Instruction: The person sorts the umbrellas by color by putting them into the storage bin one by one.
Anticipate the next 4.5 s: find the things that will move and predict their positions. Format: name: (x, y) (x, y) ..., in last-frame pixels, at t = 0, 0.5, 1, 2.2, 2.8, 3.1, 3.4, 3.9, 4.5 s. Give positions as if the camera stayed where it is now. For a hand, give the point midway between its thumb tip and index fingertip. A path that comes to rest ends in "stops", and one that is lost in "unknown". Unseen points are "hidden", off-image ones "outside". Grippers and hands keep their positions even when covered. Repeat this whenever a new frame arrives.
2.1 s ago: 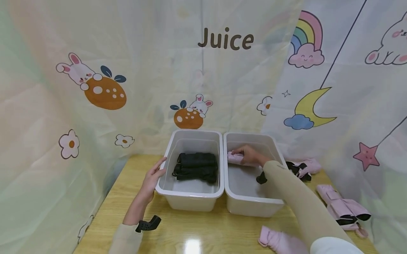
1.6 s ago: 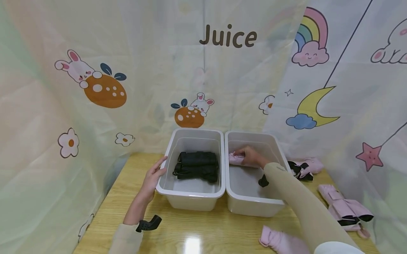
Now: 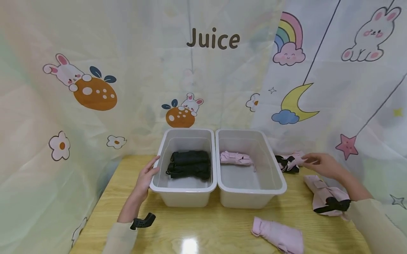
folded pink umbrella with black lining: (326, 195) (326, 195) (320, 196) (306, 199) (304, 201) (302, 200) (306, 191) (311, 153) (258, 140)
right hand: (304, 162) (332, 187) (326, 193) (308, 203) (303, 206) (299, 202) (304, 190) (308, 159) (259, 145)

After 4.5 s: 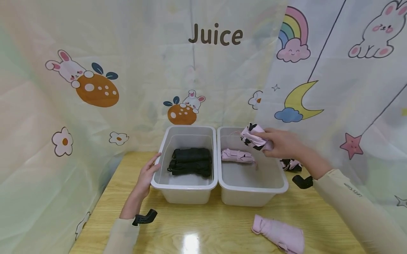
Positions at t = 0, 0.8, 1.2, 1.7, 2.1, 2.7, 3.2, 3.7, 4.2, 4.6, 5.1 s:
folded pink umbrella with black lining: (259, 139) (240, 157) (239, 158) (239, 160) (239, 161) (238, 164) stops
right hand: (261, 144) (243, 160) (240, 161) (239, 162) (240, 163) (238, 165) (238, 159) (247, 147) (268, 161) (286, 189) (278, 224)

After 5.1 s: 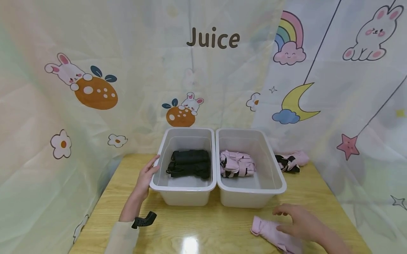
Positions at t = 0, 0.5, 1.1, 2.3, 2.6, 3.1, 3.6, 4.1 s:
folded pink umbrella: (277, 234) (276, 234) (290, 214) (312, 160) (298, 138) (263, 130) (246, 136) (237, 143)
right hand: (277, 224) (272, 235) (289, 213) (312, 161) (301, 141) (266, 132) (249, 137) (239, 143)

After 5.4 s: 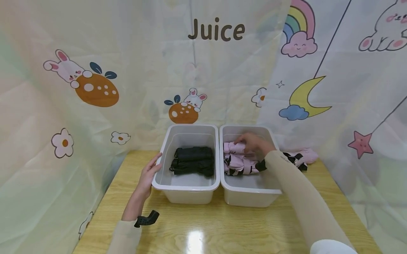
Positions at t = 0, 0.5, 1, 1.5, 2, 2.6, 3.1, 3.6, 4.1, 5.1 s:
loosely folded pink and black umbrella: (301, 157) (301, 157) (301, 157) (301, 157) (299, 161) (298, 160) (298, 165) (303, 180) (304, 183) (313, 167)
right hand: (242, 148) (243, 148) (250, 139) (285, 140) (300, 157) (297, 159) (296, 166) (297, 173) (299, 178) (310, 162)

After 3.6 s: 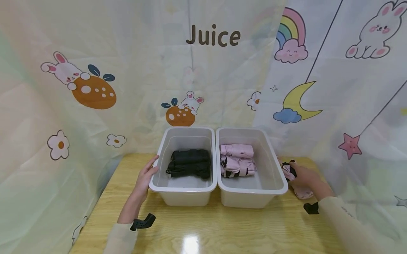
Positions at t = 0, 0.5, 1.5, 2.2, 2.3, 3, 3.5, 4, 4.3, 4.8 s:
loosely folded pink and black umbrella: (296, 180) (298, 183) (305, 167) (291, 137) (287, 135) (248, 142) (239, 149) (237, 154) stops
right hand: (291, 174) (293, 178) (303, 163) (289, 134) (283, 133) (248, 139) (238, 148) (235, 152) stops

